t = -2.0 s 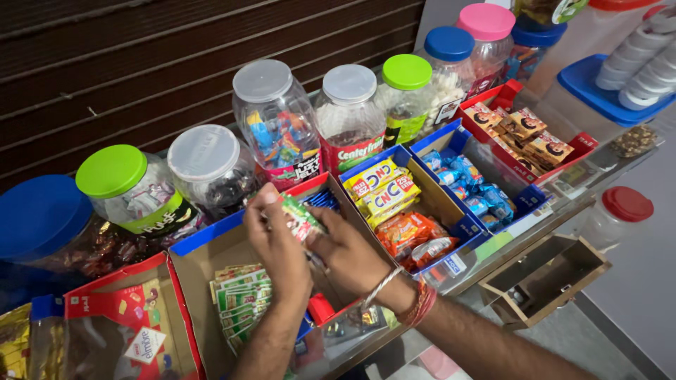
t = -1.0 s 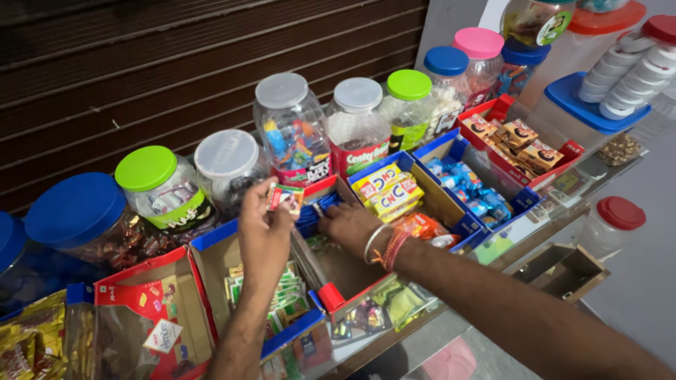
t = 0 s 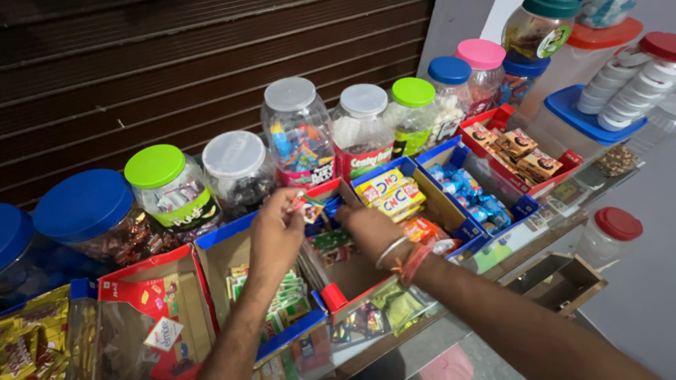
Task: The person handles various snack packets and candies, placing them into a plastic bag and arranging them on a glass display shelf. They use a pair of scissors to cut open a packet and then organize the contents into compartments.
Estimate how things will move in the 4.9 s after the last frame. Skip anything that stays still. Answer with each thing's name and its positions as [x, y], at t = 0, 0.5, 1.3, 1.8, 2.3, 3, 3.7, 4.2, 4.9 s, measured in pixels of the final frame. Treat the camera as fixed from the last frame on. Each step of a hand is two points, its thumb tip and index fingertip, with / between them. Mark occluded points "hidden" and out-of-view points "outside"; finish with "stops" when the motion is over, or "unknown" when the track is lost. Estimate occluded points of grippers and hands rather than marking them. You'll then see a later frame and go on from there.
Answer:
bunch of small green and red sachets: [332, 246] [332, 246] [332, 246] [332, 246] [332, 246] [319, 255] [325, 259] [331, 241] [348, 274]
small red and white sachet: [307, 208] [333, 224] hidden hidden hidden hidden hidden hidden hidden
left hand: [300, 210]/[300, 195] [310, 216]/[316, 205] [308, 211]/[307, 213] [319, 205]/[314, 205] [309, 204]/[304, 200] [310, 211]/[305, 207] [281, 223]/[275, 216] [299, 227]/[292, 223] [356, 252]/[355, 232]
right hand: [351, 228]/[341, 218] [344, 222]/[339, 210] [342, 233]/[332, 227] [338, 227]/[334, 219] [340, 237]/[341, 219] [339, 258]/[334, 249] [339, 256]/[328, 235] [343, 261]/[341, 259] [369, 243]/[364, 222]

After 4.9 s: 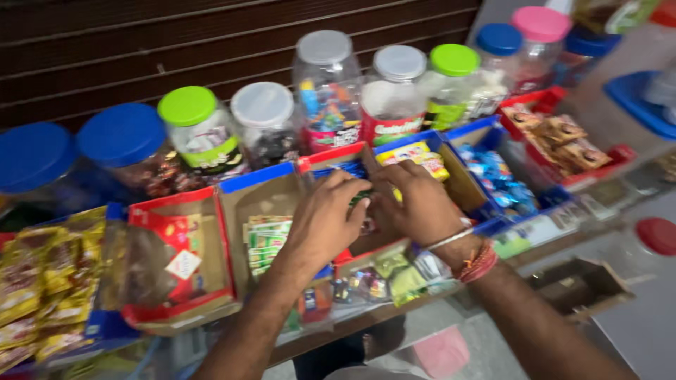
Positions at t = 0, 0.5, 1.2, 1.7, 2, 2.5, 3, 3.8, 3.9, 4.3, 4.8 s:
left hand: [365, 203]/[367, 186] [464, 265]/[476, 236] outside/[660, 354] outside/[588, 373] outside outside outside unknown
right hand: [379, 198]/[377, 178] [464, 265]/[471, 223] outside/[670, 341] outside/[599, 363] outside outside outside unknown

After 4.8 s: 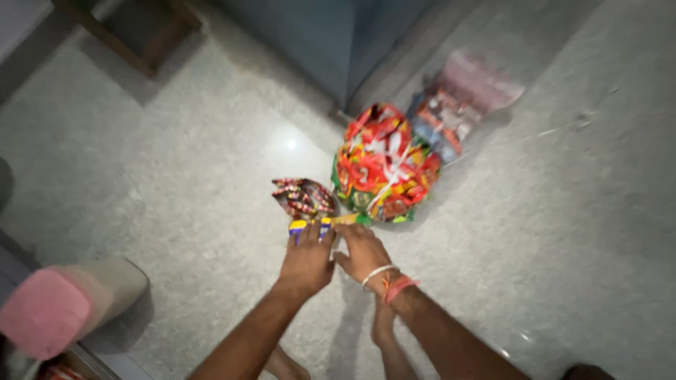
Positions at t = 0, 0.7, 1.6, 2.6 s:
folded strip of shiny red sachets: [304, 197] [296, 202] [257, 229] [248, 308]
left hand: [330, 263]/[329, 228] [310, 220]/[308, 218] [249, 236]/[261, 228] [202, 338]/[215, 310]
right hand: [338, 256]/[338, 227] [312, 210]/[306, 179] [272, 261]/[256, 250] [240, 321]/[239, 304]

